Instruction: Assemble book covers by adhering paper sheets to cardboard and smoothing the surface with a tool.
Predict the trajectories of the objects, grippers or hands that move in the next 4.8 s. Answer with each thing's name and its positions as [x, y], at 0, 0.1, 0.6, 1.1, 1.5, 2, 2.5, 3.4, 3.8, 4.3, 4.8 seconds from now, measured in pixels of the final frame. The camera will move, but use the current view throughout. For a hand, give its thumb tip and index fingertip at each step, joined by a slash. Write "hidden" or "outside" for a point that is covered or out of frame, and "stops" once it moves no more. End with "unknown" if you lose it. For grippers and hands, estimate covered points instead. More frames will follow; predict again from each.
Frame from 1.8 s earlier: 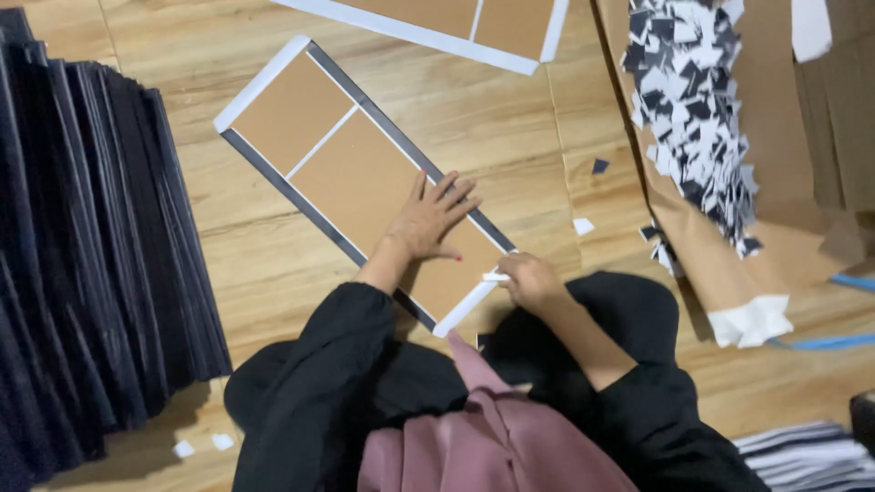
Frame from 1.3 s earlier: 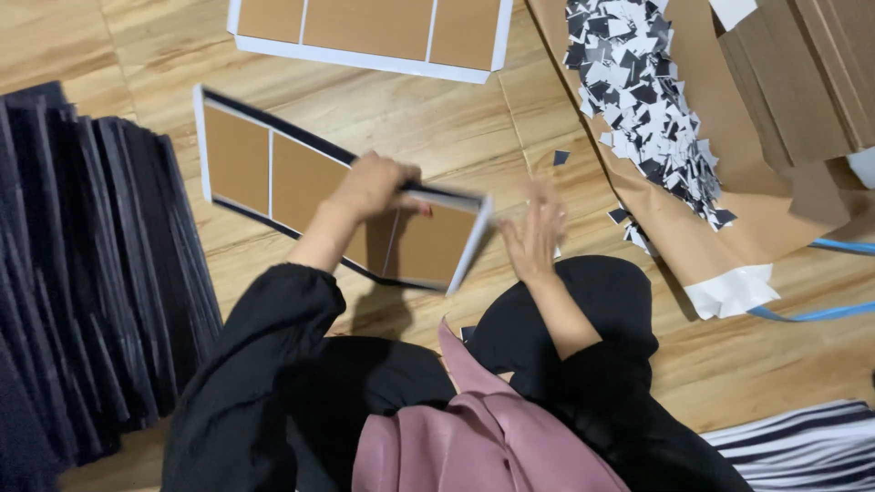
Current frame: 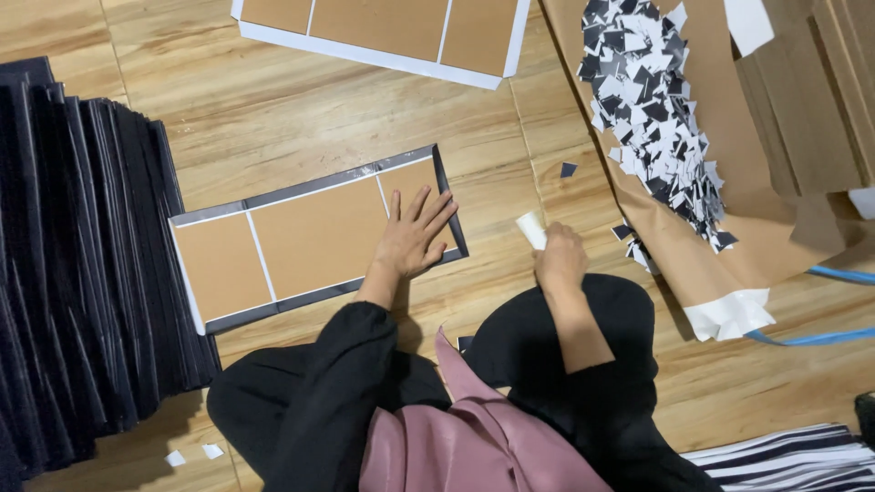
cardboard book cover with dark paper wrap: [321, 239] [317, 240] [316, 238] [315, 246] [313, 239] [315, 246] [310, 243] [371, 233] [365, 240] [360, 240] [332, 251]
flat white smoothing tool: [533, 231] [515, 220] [442, 191] [456, 263] [426, 182] [430, 168] [539, 232] [580, 233] [580, 233] [580, 233] [502, 183]
left hand: [443, 244]/[458, 203] [443, 244]/[453, 205] [436, 236]/[440, 204] [423, 231]/[429, 187] [418, 230]/[416, 185] [414, 229]/[409, 184] [439, 217]/[449, 215] [222, 211]/[186, 203] [460, 246]/[459, 199] [473, 229]/[497, 187] [459, 245]/[459, 199]
right hand: [537, 249]/[550, 233] [517, 237]/[525, 223] [453, 203]/[444, 190] [462, 266]/[455, 251] [443, 199]/[428, 180] [440, 182]/[432, 167] [542, 253]/[561, 220] [525, 233]/[514, 223] [483, 233]/[500, 194] [494, 236]/[500, 213] [501, 197]/[508, 179]

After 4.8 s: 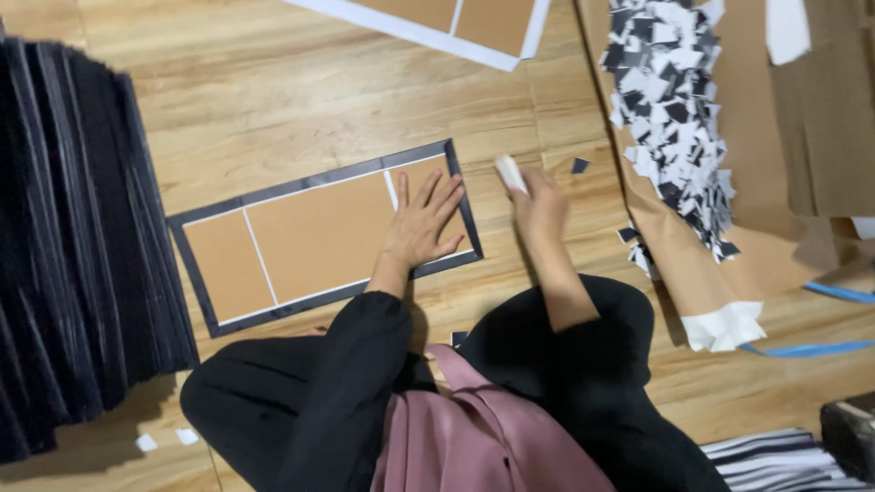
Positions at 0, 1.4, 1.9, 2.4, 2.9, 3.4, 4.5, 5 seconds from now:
cardboard book cover with dark paper wrap: [325, 236] [325, 241] [330, 236] [329, 244] [329, 245] [336, 227] outside outside
flat white smoothing tool: [513, 176] [435, 152] [460, 305] [445, 141] [475, 287] [482, 317] stops
left hand: [462, 238]/[466, 190] [446, 224]/[450, 197] [425, 212]/[422, 177] [407, 225]/[384, 185] [404, 225]/[380, 186] [359, 240]/[331, 237] outside outside
right hand: [510, 191]/[519, 173] [448, 170]/[438, 156] [471, 303]/[463, 285] [462, 159]/[456, 151] [484, 296]/[483, 289] [452, 223]/[471, 199] outside [168, 373]/[101, 381]

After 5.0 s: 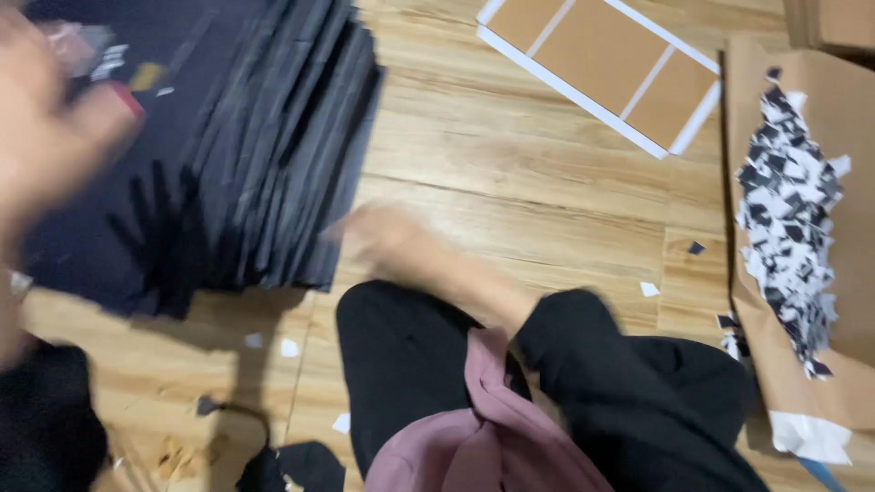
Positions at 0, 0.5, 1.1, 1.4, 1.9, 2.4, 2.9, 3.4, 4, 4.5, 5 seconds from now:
cardboard book cover with dark paper wrap: [602, 57] [600, 42] [545, 139] [529, 155] [513, 165] [530, 148] [518, 152] [508, 149] stops
flat white smoothing tool: [565, 334] [565, 334] [565, 334] [565, 334] [565, 334] [565, 334] [561, 341] [581, 196] [565, 202] [557, 230] [569, 239]
left hand: [129, 100]/[84, 52] [479, 251]/[471, 219] [528, 204]/[527, 170] [500, 218]/[505, 191] [511, 206]/[531, 178] [545, 203]/[560, 193] [548, 223]/[563, 187] [545, 218]/[553, 188] [530, 207]/[554, 182] [532, 204]/[553, 173] [537, 202]/[556, 178]
right hand: [360, 256]/[327, 237] [606, 122]/[625, 109] [531, 250]/[546, 231] [576, 238]/[615, 209] [578, 245]/[603, 224] [573, 257]/[582, 229] [567, 338]/[568, 323] [574, 205]/[579, 194] [566, 212]/[571, 211] [556, 237]/[563, 239] [575, 246]/[579, 247]

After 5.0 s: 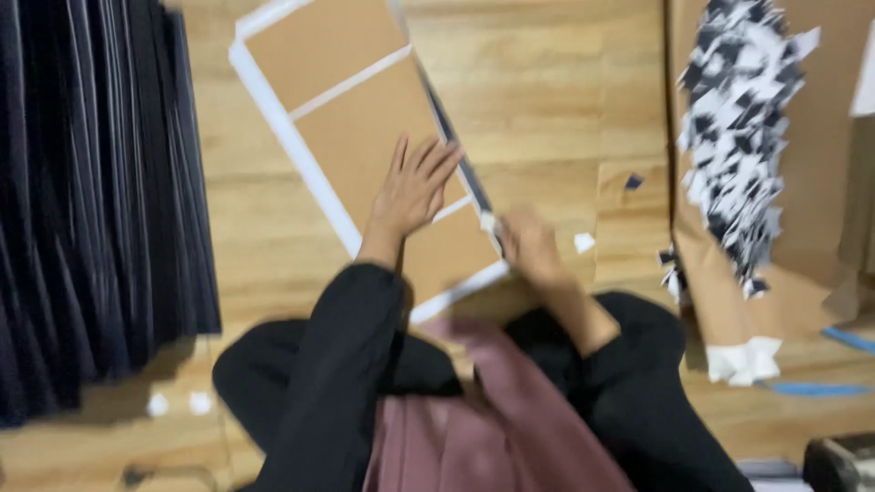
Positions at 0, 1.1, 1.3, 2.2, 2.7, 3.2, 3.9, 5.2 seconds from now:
cardboard book cover with dark paper wrap: [376, 148] [374, 153] [373, 151] [372, 158] [375, 154] [377, 152] [376, 152] [391, 190]
flat white smoothing tool: [489, 224] [440, 120] [434, 128] [398, 50] outside outside [433, 133] [598, 280]
left hand: [444, 187]/[463, 153] [407, 120]/[425, 82] [406, 121]/[425, 81] [377, 69]/[388, 17] [377, 70]/[385, 19] [372, 62]/[378, 36] [369, 66]/[381, 29] [418, 333]/[413, 299]
right hand: [499, 228]/[504, 228] [451, 131]/[452, 128] [447, 136]/[448, 139] [408, 63]/[407, 55] [418, 9]/outside outside [436, 139]/[437, 128] [497, 243]/[513, 237]

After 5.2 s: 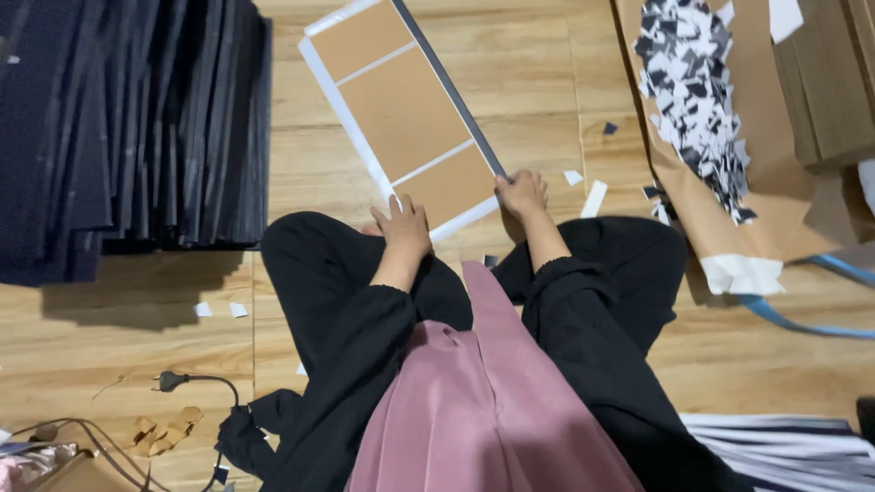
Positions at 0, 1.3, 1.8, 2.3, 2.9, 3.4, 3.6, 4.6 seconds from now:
cardboard book cover with dark paper wrap: [403, 116] [466, 11] [427, 141] [404, 103] [401, 94] [400, 87] [398, 84] [393, 97]
flat white smoothing tool: [593, 200] [593, 200] [593, 200] [593, 200] [593, 200] [593, 200] [588, 192] [481, 149]
left hand: [426, 234]/[421, 208] outside [392, 144]/[374, 121] [395, 179]/[386, 132] [453, 117]/[469, 110] [456, 150]/[464, 103] [458, 145]/[463, 102] [439, 129]/[454, 103]
right hand: [495, 176]/[510, 178] [676, 146]/[591, 125] [492, 192]/[503, 195] [478, 176]/[494, 151] [481, 179]/[484, 136] [509, 184]/[527, 155] [573, 196]/[596, 187] [485, 152]/[486, 153]

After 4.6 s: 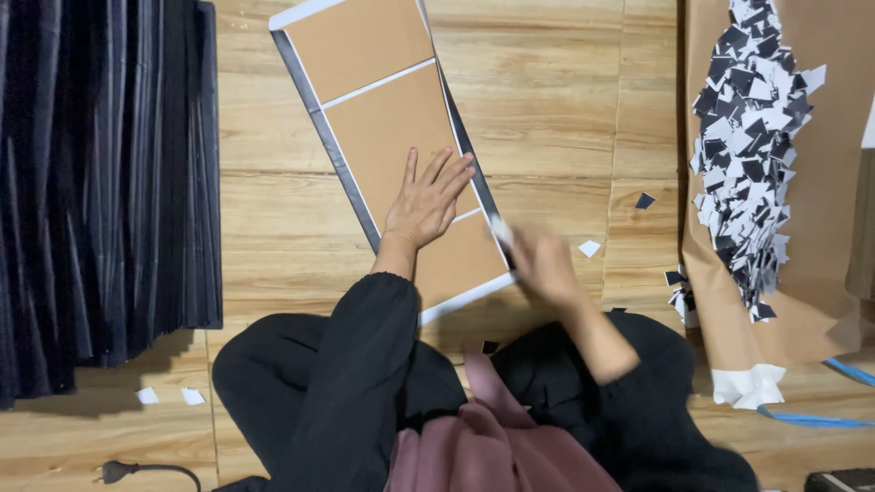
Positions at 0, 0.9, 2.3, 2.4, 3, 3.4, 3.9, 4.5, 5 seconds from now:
cardboard book cover with dark paper wrap: [396, 153] [398, 157] [396, 152] [396, 155] [395, 152] [392, 151] [393, 153] [397, 156] [410, 177]
flat white smoothing tool: [502, 231] [477, 245] [480, 164] [480, 187] [471, 30] [422, 65] outside [401, 28] [526, 268]
left hand: [453, 201]/[475, 169] [456, 145]/[476, 108] [419, 124]/[438, 86] [420, 123]/[440, 87] [398, 64]/[407, 13] [390, 63]/[402, 8] [386, 63]/[401, 18] [378, 59]/[384, 19] [401, 175]/[354, 154]
right hand: [508, 240]/[508, 238] [483, 247]/[486, 255] [484, 172]/[485, 168] [486, 197]/[488, 195] [466, 53]/[474, 35] [437, 75]/[438, 80] outside [420, 51]/[412, 45] [546, 271]/[537, 256]

